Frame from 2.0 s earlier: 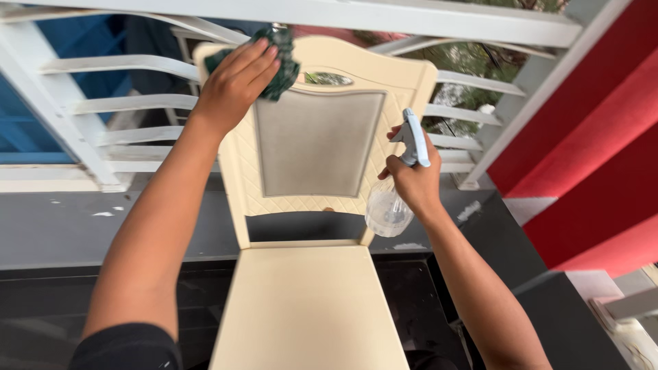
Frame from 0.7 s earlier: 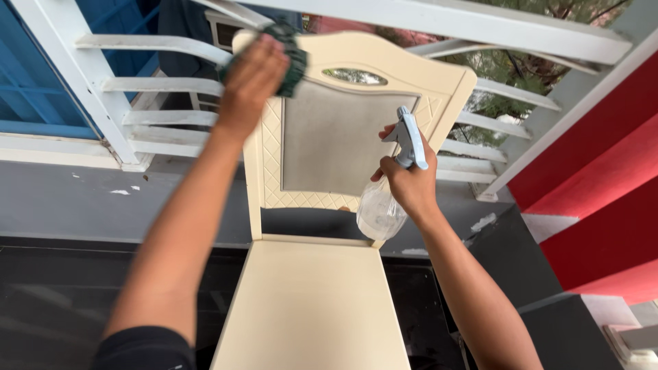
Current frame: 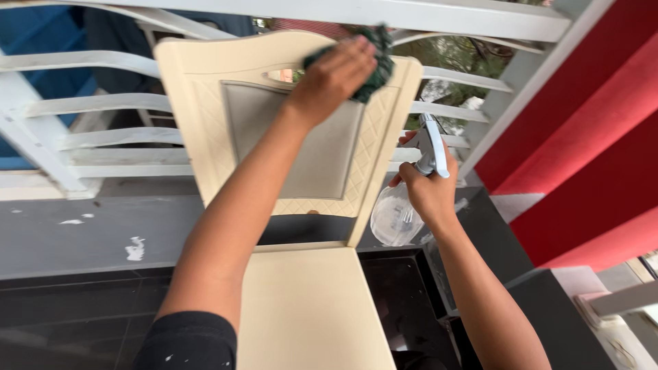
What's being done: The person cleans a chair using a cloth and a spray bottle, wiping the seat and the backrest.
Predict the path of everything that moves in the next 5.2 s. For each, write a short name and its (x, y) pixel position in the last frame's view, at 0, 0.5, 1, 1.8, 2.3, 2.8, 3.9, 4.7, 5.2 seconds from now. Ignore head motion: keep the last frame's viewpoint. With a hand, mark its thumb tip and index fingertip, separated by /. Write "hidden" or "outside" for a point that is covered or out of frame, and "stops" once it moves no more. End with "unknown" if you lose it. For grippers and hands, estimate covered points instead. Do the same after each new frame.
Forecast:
dark green plaid cloth: (362, 64) (255, 47) (403, 80) (219, 86) (374, 72) (305, 74) (382, 116) (350, 180) (371, 158)
clear spray bottle with light blue trigger: (407, 191) (368, 184) (414, 211) (367, 209) (394, 215) (387, 208) (413, 230) (386, 257) (373, 265)
left hand: (355, 73)/(374, 62) (248, 36)/(255, 22) (399, 76)/(418, 71) (214, 96)/(226, 79) (366, 80)/(388, 70) (297, 81)/(314, 72) (375, 127)/(392, 118) (349, 187)/(360, 182) (369, 167)/(383, 159)
right hand: (404, 166)/(406, 137) (365, 160)/(364, 127) (414, 191)/(419, 162) (361, 188)/(360, 156) (391, 195)/(393, 164) (383, 188)/(384, 157) (413, 212)/(417, 183) (384, 239)/(386, 212) (371, 249)/(375, 224)

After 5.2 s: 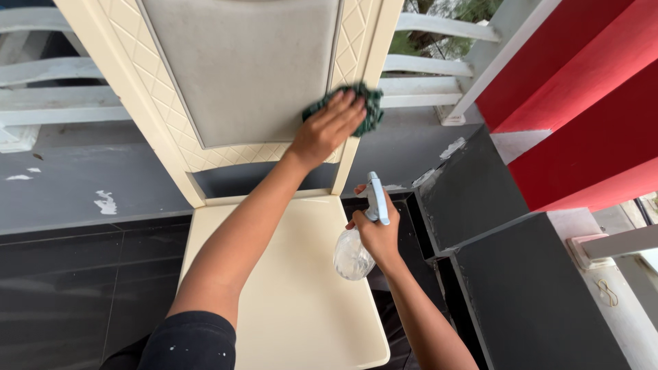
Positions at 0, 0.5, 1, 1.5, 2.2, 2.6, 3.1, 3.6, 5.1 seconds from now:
dark green plaid cloth: (352, 110) (334, 178) (308, 246) (288, 251) (270, 211) (259, 259) (266, 260) (280, 227) (266, 225)
clear spray bottle with light blue trigger: (361, 232) (366, 234) (366, 283) (359, 316) (351, 319) (342, 301) (339, 307) (342, 280) (324, 268)
left hand: (350, 120)/(365, 110) (323, 183)/(335, 173) (304, 255)/(308, 240) (284, 260)/(290, 243) (268, 217)/(270, 202) (254, 267)/(258, 250) (261, 269)/(267, 252) (278, 235)/(282, 219) (264, 233)/(265, 216)
right hand: (358, 216)/(360, 188) (363, 218)/(364, 193) (363, 264)/(363, 231) (342, 296)/(335, 275) (341, 304)/(334, 272) (336, 287)/(330, 257) (329, 287)/(322, 260) (321, 257)/(313, 240) (308, 242)/(300, 232)

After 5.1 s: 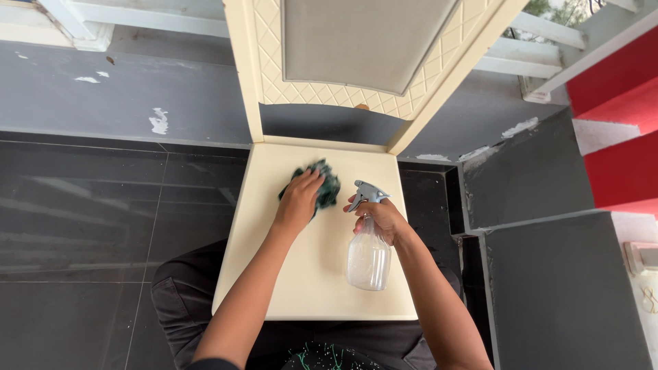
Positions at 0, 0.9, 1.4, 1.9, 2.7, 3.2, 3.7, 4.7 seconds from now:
dark green plaid cloth: (319, 185) (285, 209) (290, 174) (328, 163) (277, 170) (354, 172) (343, 175) (373, 161)
clear spray bottle with light blue trigger: (369, 239) (358, 237) (358, 236) (380, 243) (363, 236) (387, 252) (390, 253) (396, 238)
left hand: (315, 193)/(321, 177) (283, 218)/(287, 202) (287, 181)/(291, 168) (323, 164)/(332, 154) (272, 174)/(274, 161) (347, 175)/(360, 164) (336, 179)/(348, 168) (369, 156)/(376, 154)
right hand: (360, 211)/(352, 200) (347, 209)/(339, 198) (347, 209)/(339, 197) (374, 215)/(366, 200) (357, 207)/(349, 195) (387, 221)/(381, 208) (387, 224)/(380, 210) (398, 210)/(392, 197)

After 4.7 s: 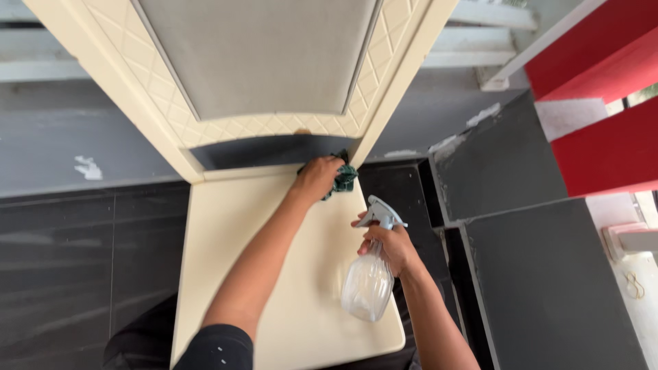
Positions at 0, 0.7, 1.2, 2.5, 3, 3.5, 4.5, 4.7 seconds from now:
dark green plaid cloth: (338, 176) (233, 234) (300, 203) (272, 221) (261, 261) (247, 279) (257, 280) (255, 285)
clear spray bottle with light blue trigger: (371, 263) (330, 287) (361, 303) (349, 302) (336, 293) (332, 296) (339, 295) (340, 295)
left hand: (333, 172)/(340, 168) (224, 243)/(230, 226) (294, 208)/(305, 195) (265, 228)/(275, 213) (250, 269)/(262, 252) (241, 286)/(250, 269) (249, 286)/(260, 271) (248, 293)/(257, 276)
right hand: (369, 233)/(361, 218) (320, 257)/(309, 239) (357, 271)/(347, 250) (343, 271)/(334, 252) (325, 264)/(312, 247) (317, 268)/(305, 255) (328, 264)/(316, 251) (330, 265)/(319, 248)

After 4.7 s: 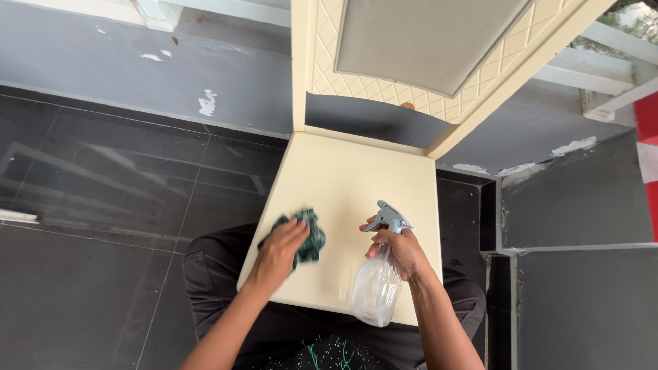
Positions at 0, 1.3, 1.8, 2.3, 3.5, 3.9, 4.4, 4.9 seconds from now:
dark green plaid cloth: (302, 237) (342, 166) (301, 247) (374, 173) (351, 230) (311, 175) (374, 197) (388, 186)
clear spray bottle with light blue trigger: (378, 268) (396, 285) (394, 282) (411, 291) (414, 291) (406, 290) (415, 290) (418, 283)
left hand: (294, 243)/(307, 231) (336, 169)/(347, 159) (295, 250)/(310, 240) (367, 175)/(380, 167) (342, 231)/(358, 225) (304, 180)/(317, 168) (365, 196)/(382, 192) (381, 186)/(394, 178)
right hand: (378, 237)/(370, 222) (399, 255)/(393, 236) (399, 250)/(394, 237) (418, 262)/(413, 244) (422, 262)/(417, 245) (415, 261)/(410, 243) (422, 259)/(417, 243) (427, 255)/(423, 238)

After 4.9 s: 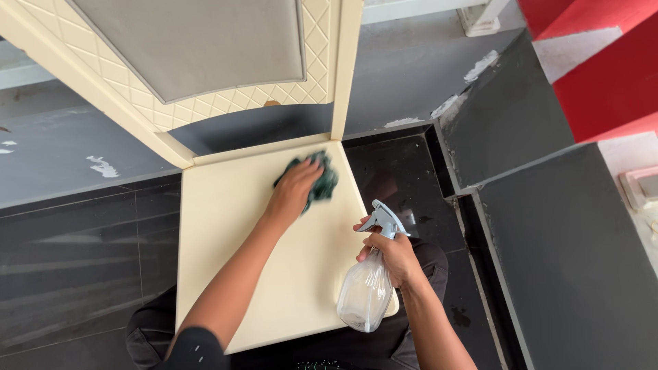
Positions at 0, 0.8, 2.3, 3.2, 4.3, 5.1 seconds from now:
dark green plaid cloth: (316, 179) (331, 160) (337, 232) (359, 254) (368, 262) (260, 284)
clear spray bottle with light blue trigger: (369, 271) (388, 281) (406, 307) (429, 321) (431, 326) (375, 332)
left hand: (309, 182)/(319, 169) (326, 165)/(337, 152) (334, 232)/(348, 226) (354, 259)/(368, 249) (361, 270)/(374, 256) (252, 293)/(267, 276)
right hand: (369, 240)/(363, 222) (389, 250)/(381, 229) (393, 280)/(380, 261) (422, 299)/(409, 274) (427, 300)/(418, 274) (363, 308)/(349, 273)

